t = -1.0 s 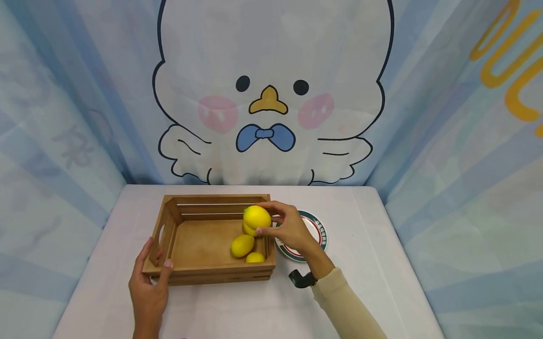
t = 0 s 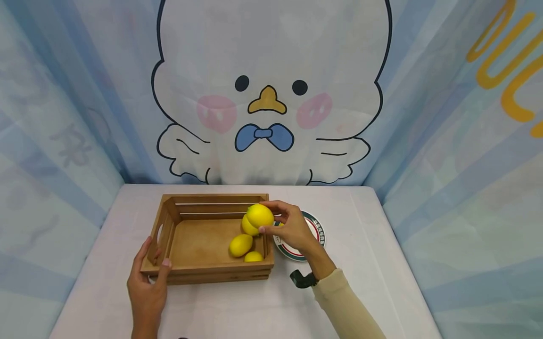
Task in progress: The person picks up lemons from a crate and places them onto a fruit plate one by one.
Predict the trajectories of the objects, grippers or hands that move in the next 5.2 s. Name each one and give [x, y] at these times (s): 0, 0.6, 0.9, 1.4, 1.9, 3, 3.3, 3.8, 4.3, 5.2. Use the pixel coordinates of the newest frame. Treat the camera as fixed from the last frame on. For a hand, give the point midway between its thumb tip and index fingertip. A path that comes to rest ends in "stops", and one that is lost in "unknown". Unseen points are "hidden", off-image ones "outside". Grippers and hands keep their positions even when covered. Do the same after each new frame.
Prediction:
yellow lemon: [260, 217] [265, 216] [268, 216] [272, 217] [273, 217] [278, 218] [280, 218] [286, 222] [291, 227] [299, 235]
right hand: [261, 215] [266, 214] [269, 214] [273, 214] [274, 215] [279, 216] [281, 217] [285, 220] [293, 225] [300, 234]

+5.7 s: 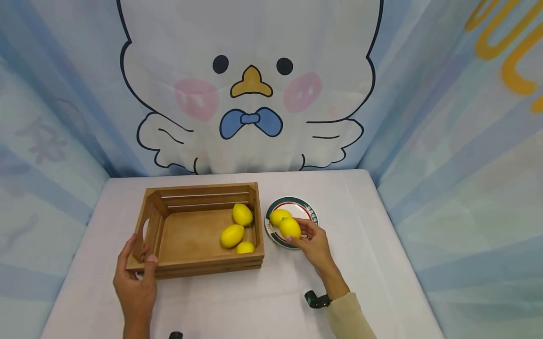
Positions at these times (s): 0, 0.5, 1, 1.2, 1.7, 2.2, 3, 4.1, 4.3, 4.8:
right hand: [291, 227] [291, 228] [291, 231] [290, 231] [288, 231] [293, 224] [280, 210] [258, 213] stops

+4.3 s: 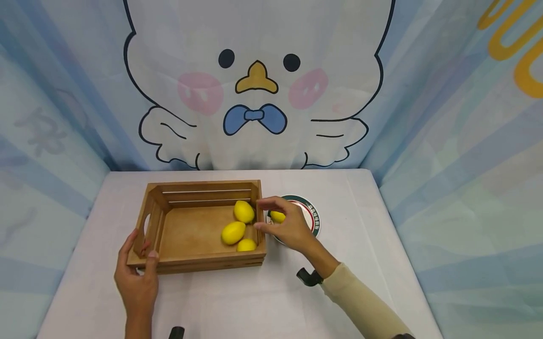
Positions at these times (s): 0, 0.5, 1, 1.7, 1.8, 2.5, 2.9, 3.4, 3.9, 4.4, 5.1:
right hand: [259, 212] [259, 213] [258, 212] [255, 213] [254, 215] [243, 223] [240, 229] [238, 229] stops

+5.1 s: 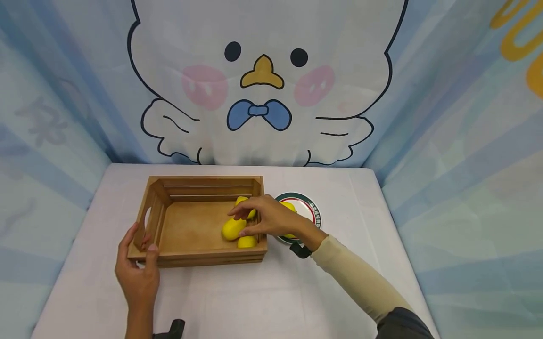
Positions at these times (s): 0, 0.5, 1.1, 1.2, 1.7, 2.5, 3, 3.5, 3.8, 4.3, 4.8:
right hand: [237, 224] [234, 228] [229, 229] [228, 229] [226, 231] [222, 232] stops

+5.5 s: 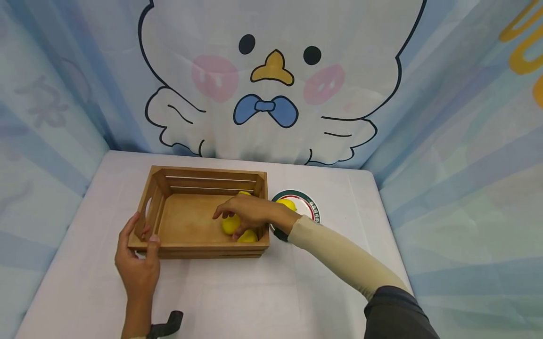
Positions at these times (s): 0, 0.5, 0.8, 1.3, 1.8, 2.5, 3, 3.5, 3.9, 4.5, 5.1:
yellow lemon: [232, 224] [232, 224] [232, 224] [232, 224] [231, 224] [231, 224] [231, 225] [231, 225] [230, 225] [225, 223] [221, 217]

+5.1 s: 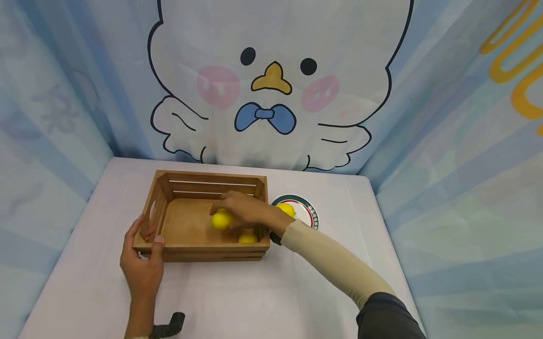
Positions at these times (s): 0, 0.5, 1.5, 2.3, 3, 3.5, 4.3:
yellow lemon: [223, 218] [223, 215] [235, 204] [246, 198] [247, 203] [248, 202] [258, 194]
right hand: [222, 221] [222, 216] [234, 206] [244, 198] [244, 203] [247, 200] [258, 191]

